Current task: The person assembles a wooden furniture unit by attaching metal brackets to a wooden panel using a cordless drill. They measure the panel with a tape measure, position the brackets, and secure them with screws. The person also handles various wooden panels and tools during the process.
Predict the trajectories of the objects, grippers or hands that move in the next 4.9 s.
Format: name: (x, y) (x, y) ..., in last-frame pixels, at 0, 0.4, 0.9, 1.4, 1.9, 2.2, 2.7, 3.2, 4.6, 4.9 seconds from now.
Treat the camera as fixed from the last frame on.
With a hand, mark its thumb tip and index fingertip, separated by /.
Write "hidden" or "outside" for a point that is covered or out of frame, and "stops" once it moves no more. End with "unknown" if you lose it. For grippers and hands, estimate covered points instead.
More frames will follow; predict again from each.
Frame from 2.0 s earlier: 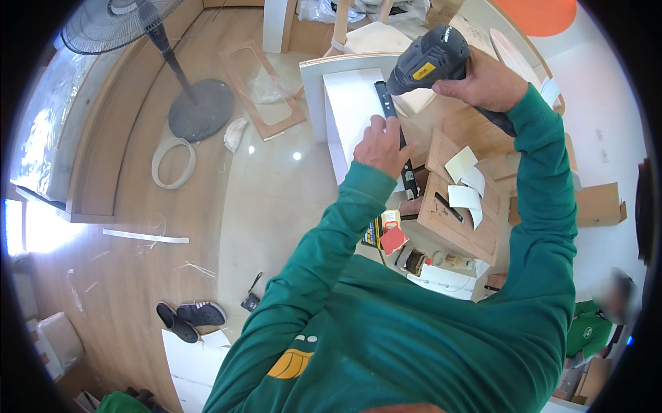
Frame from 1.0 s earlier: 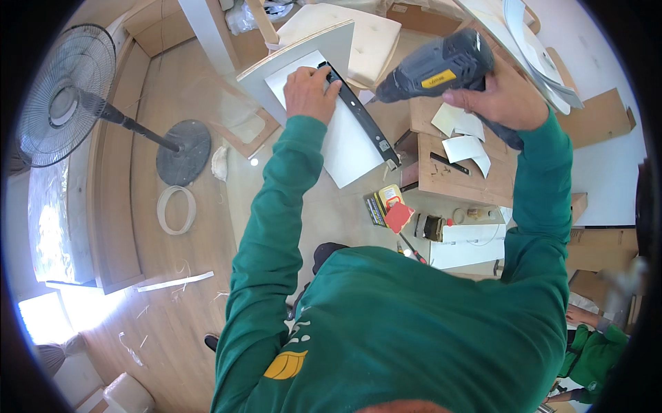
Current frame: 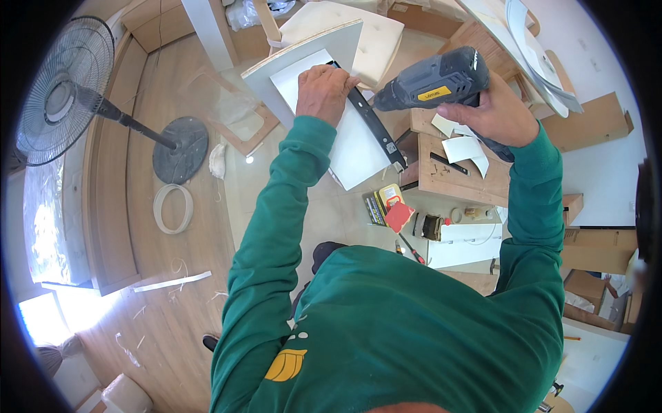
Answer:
grey and yellow cordless drill: (441, 81) (438, 81) (439, 81) (434, 81) (410, 59) (398, 67) (423, 66) (492, 107) (466, 218) (464, 193)
white wooden drawer with curved front: (331, 122) (333, 122) (334, 124) (333, 123) (333, 123) (336, 123) (338, 118) (335, 121) (344, 133) (346, 134)
left hand: (357, 83)/(347, 80) (359, 87)/(348, 84) (360, 88)/(349, 82) (360, 87)/(349, 82) (356, 85)/(351, 80) (357, 83)/(348, 81) (355, 85)/(350, 84) (356, 94)/(352, 90) (342, 87)/(328, 79) (348, 92)/(335, 84)
right hand: (445, 112)/(441, 84) (442, 111)/(439, 81) (443, 113)/(442, 84) (437, 114)/(436, 81) (421, 94)/(411, 63) (414, 96)/(402, 57) (428, 98)/(417, 61) (491, 126)/(488, 105) (461, 218)/(461, 217) (465, 194)/(457, 196)

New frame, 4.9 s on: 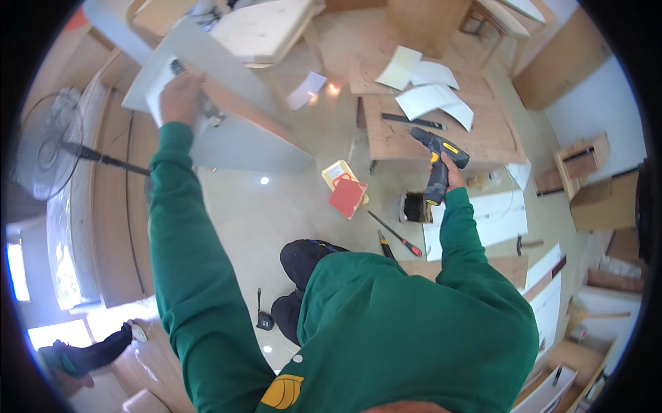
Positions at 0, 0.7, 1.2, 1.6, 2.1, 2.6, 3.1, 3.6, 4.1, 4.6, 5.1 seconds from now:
grey and yellow cordless drill: (443, 153) (433, 123) (433, 123) (433, 123) (433, 123) (433, 123) (433, 123) (433, 123) (433, 123) (433, 123) hidden
white wooden drawer with curved front: (222, 114) (221, 112) (216, 116) (219, 113) (220, 115) (212, 118) (217, 122) (193, 180) (207, 237) (226, 231) (222, 238)
black metal drawer slide rail: (202, 98) (199, 99) (199, 97) (204, 94) (200, 93) (198, 72) (412, 142) (393, 141) hidden hidden hidden
left hand: (198, 74)/(196, 74) (203, 71)/(199, 75) (190, 75)/(188, 80) (197, 69)/(193, 77) (187, 83)/(178, 74) (173, 105)/(152, 103) (170, 116)/(174, 133) (143, 229)/(154, 231) (190, 284)/(206, 281) (212, 274)/(228, 270) (233, 286)/(238, 285)
right hand: (446, 154)/(438, 160) (319, 89)/(315, 78) (199, 83)/(194, 78) (214, 75)/(215, 72) (384, 114)/(390, 104) (217, 96)/(216, 72) (425, 160)/(426, 148) (327, 149)/(324, 136) (287, 267)/(273, 252) (308, 271)/(289, 254) (305, 267)/(290, 251)

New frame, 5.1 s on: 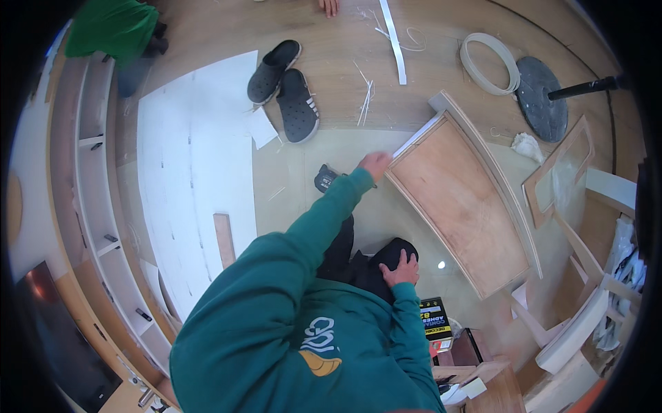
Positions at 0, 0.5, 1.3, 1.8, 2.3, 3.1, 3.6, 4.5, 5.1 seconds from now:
long narrow plywood strip: (224, 243) (224, 243) (224, 243) (224, 243) (239, 304) (181, 252) (176, 276) stops
left hand: (388, 159)/(384, 157) (314, 256)/(294, 238) (295, 263)/(290, 246) (259, 262)/(263, 259) (257, 274)/(238, 268) (191, 254)/(178, 248) (267, 241)/(271, 236) (285, 237)/(271, 220) unknown
right hand: (382, 267)/(404, 250) (390, 259)/(409, 245) (233, 329)/(222, 317) (330, 254)/(330, 243) (348, 273)/(351, 260) (346, 272)/(347, 265) (337, 274)/(340, 267) (335, 249)/(361, 235) (336, 247)/(361, 234)

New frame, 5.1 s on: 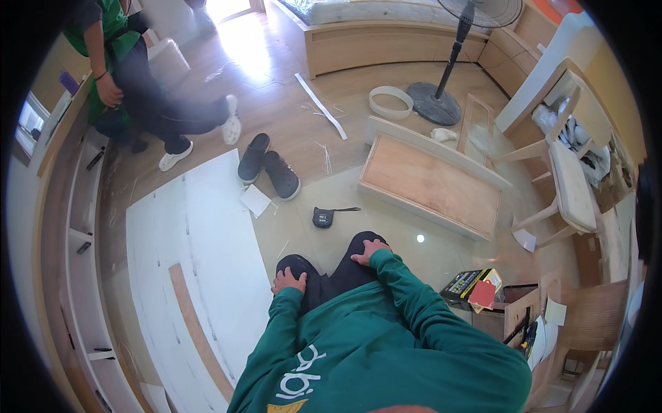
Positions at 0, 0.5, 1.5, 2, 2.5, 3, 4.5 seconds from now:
pair of black clogs: (268, 167) (268, 167) (268, 167) (268, 167) (268, 167) (268, 167) (300, 147)
right hand: (353, 258)/(368, 244) (352, 256)/(366, 244) (358, 257)/(371, 243) (358, 252)/(372, 236) (362, 246)/(373, 231) (363, 245)/(376, 232) (301, 144)/(301, 135)

